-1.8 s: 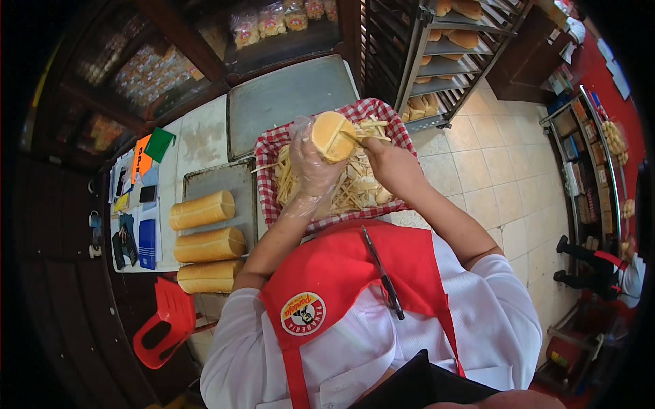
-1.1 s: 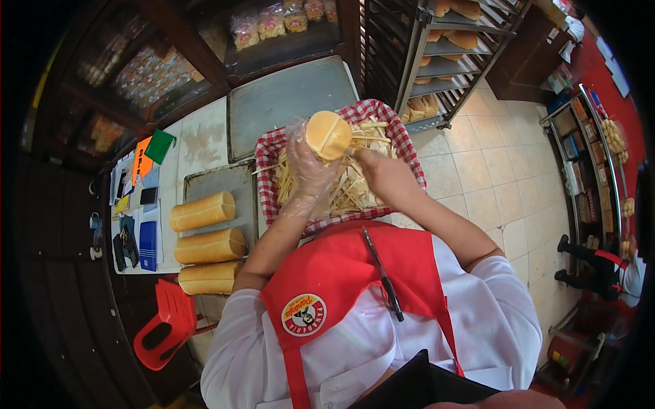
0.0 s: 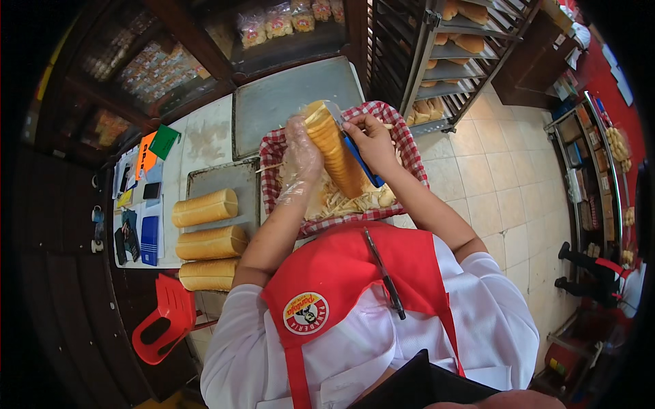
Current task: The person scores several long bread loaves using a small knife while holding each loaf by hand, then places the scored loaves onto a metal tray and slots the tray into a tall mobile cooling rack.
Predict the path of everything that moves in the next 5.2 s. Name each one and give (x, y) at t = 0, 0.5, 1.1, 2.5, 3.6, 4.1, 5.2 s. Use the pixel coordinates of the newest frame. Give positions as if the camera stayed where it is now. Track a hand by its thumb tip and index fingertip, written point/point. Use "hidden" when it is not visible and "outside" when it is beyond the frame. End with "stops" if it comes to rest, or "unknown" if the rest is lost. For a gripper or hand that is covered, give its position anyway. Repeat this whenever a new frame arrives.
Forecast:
long ridged bread loaf: (334, 149) (341, 149) (360, 156) (323, 142) (310, 137) (318, 155) (327, 168)
blue utility knife: (355, 149) (388, 161) (405, 154) (387, 169) (392, 157) (401, 133) (384, 162)
left hand: (297, 124)/(305, 119) (312, 128)/(311, 117) (374, 161)/(345, 120) (277, 113)/(276, 110) (258, 141)/(297, 115) (290, 140)/(336, 129) (308, 152)/(343, 145)
right hand: (346, 126)/(348, 127) (383, 130)/(378, 130) (417, 121)/(400, 124) (391, 155)/(381, 161) (395, 146)/(388, 145) (402, 132)/(396, 124) (386, 154)/(392, 169)

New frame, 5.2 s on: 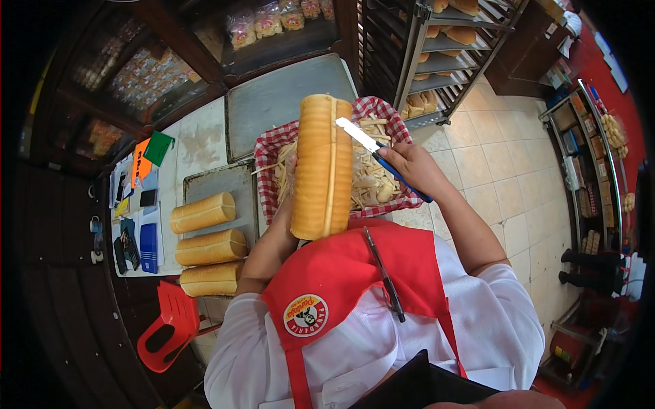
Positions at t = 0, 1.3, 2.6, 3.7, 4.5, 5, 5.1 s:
long ridged bread loaf: (322, 167) (323, 168) (319, 169) (322, 211) (327, 212) (328, 217) (328, 217)
blue utility knife: (381, 157) (373, 157) (384, 107) (398, 155) (402, 146) (392, 162) (392, 163)
left hand: (303, 152)/(338, 142) (302, 153)/(328, 136) (293, 145)/(312, 129) (330, 202)/(356, 187) (335, 204)/(361, 185) stops
right hand: (382, 150)/(388, 165) (375, 153)/(387, 169) (396, 118)/(406, 107) (404, 151)/(395, 148) (413, 145)/(407, 134) (395, 165)/(405, 163) (395, 165)/(404, 162)

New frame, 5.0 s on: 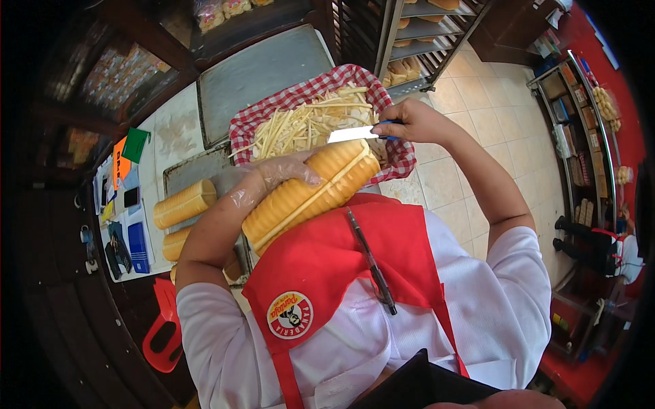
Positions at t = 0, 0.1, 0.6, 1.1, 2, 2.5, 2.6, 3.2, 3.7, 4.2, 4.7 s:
long ridged bread loaf: (310, 194) (310, 195) (314, 194) (309, 190) (294, 165) (287, 101) (293, 104) (304, 109) (320, 115) (316, 110) (310, 106)
blue utility knife: (375, 131) (375, 132) (381, 145) (395, 120) (361, 114) (372, 126) (367, 115) (359, 99) (334, 90) (326, 117) (384, 107)
left hand: (318, 182)/(345, 157) (317, 183)/(342, 157) (317, 190)/(343, 161) (304, 176)/(338, 164) (285, 145)/(305, 138) (304, 114)/(237, 76) (312, 119)/(240, 87) (319, 99)/(277, 76) (325, 111)/(282, 82) (311, 103)/(274, 83) (323, 123)/(287, 98)
right hand: (378, 134)/(389, 132) (379, 134)/(388, 130) (387, 147)/(391, 144) (388, 121)/(392, 126) (366, 114)/(377, 108) (370, 100)/(357, 108) (371, 92)/(354, 96) (358, 83)/(349, 91) (338, 88)/(343, 90) (332, 113)/(337, 114) (386, 85)/(381, 95)

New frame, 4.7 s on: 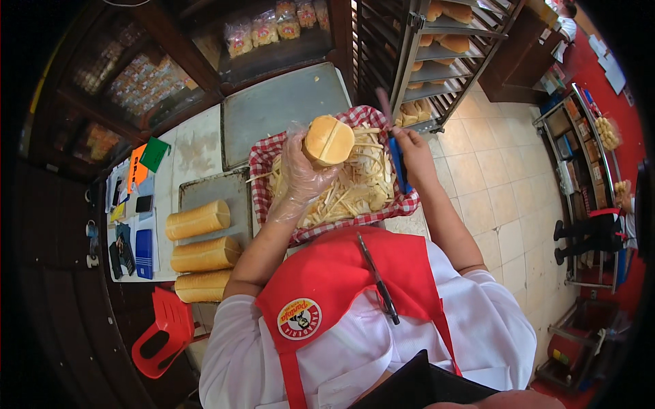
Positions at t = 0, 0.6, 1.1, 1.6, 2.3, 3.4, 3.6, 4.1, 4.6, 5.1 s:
long ridged bread loaf: (329, 143) (305, 170) (318, 157) (289, 138) (285, 128) (293, 144) (284, 145) (284, 149) (288, 147) (291, 142)
blue utility knife: (394, 148) (376, 176) (369, 155) (365, 183) (379, 167) (355, 167) (360, 163) (362, 179) (361, 176) (364, 165)
left hand: (338, 160)/(308, 133) (262, 134)/(282, 131) (298, 131)/(325, 127) (258, 135)/(299, 117) (235, 122)/(265, 105) (268, 140)/(247, 119) (284, 149)/(245, 130) (288, 141)/(256, 135) (298, 145)/(248, 127) (310, 145)/(257, 128)
right hand: (397, 128)/(392, 137) (378, 149)/(362, 161) (373, 129)/(351, 137) (360, 157)/(341, 171) (388, 139)/(371, 146) (362, 144)/(351, 153) (374, 150)/(356, 154) (366, 169)/(358, 170) (357, 170)/(357, 164) (364, 164)/(362, 148)

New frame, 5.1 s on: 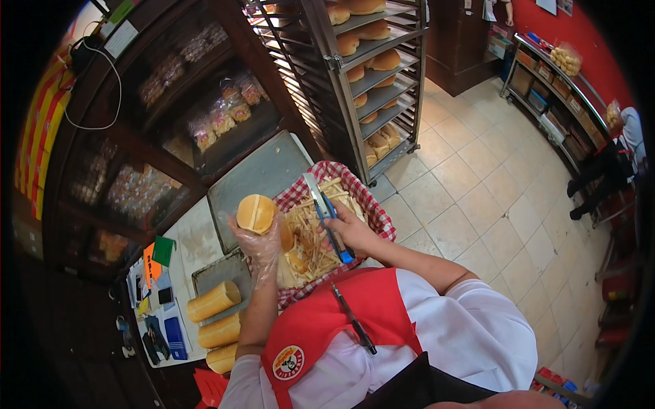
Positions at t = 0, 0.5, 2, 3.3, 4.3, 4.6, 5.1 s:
long ridged bread loaf: (262, 219) (270, 217) (277, 216) (216, 264) (205, 280) (212, 278) (212, 278)
blue utility knife: (327, 218) (320, 216) (315, 236) (362, 222) (353, 234) (336, 221) (339, 226)
left hand: (279, 216)/(231, 216) (293, 219)/(249, 211) (303, 216)/(265, 209) (202, 267)/(207, 265) (228, 263)/(219, 258) (191, 324)/(182, 326) (234, 313)/(230, 314)
right hand: (325, 218)/(322, 204) (333, 229)/(315, 204) (331, 243)/(312, 229) (363, 215)/(363, 217) (356, 237)/(354, 223) (338, 233)/(341, 206) (311, 268)/(303, 252)

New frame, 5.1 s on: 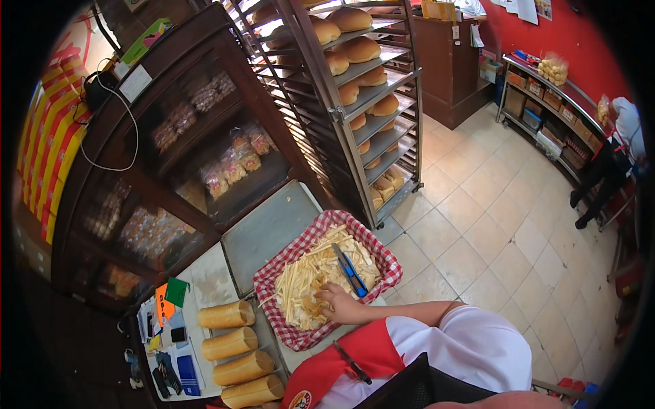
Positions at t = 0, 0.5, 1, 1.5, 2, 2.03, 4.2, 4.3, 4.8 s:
long ridged bread loaf: (226, 315) (226, 315) (253, 346) (256, 392) outside outside hidden hidden hidden
metal baking tray: (246, 353) (254, 369) (282, 386) outside outside outside hidden hidden hidden
long ridged bread loaf: (229, 344) (229, 344) (257, 377) outside outside hidden hidden hidden hidden
long ridged bread loaf: (243, 368) (243, 368) (269, 406) outside hidden hidden hidden hidden hidden
long ridged bread loaf: (252, 392) (252, 392) outside outside hidden hidden hidden hidden hidden
left hand: (249, 354)/(244, 355) (273, 393)/(271, 393) outside outside outside outside (533, 296)/(533, 294) (519, 281)/(518, 279) (531, 299)/(533, 297)
right hand: (325, 311)/(316, 297) (321, 367)/(316, 363) (317, 365)/(318, 368) (320, 376)/(314, 381) outside outside unknown

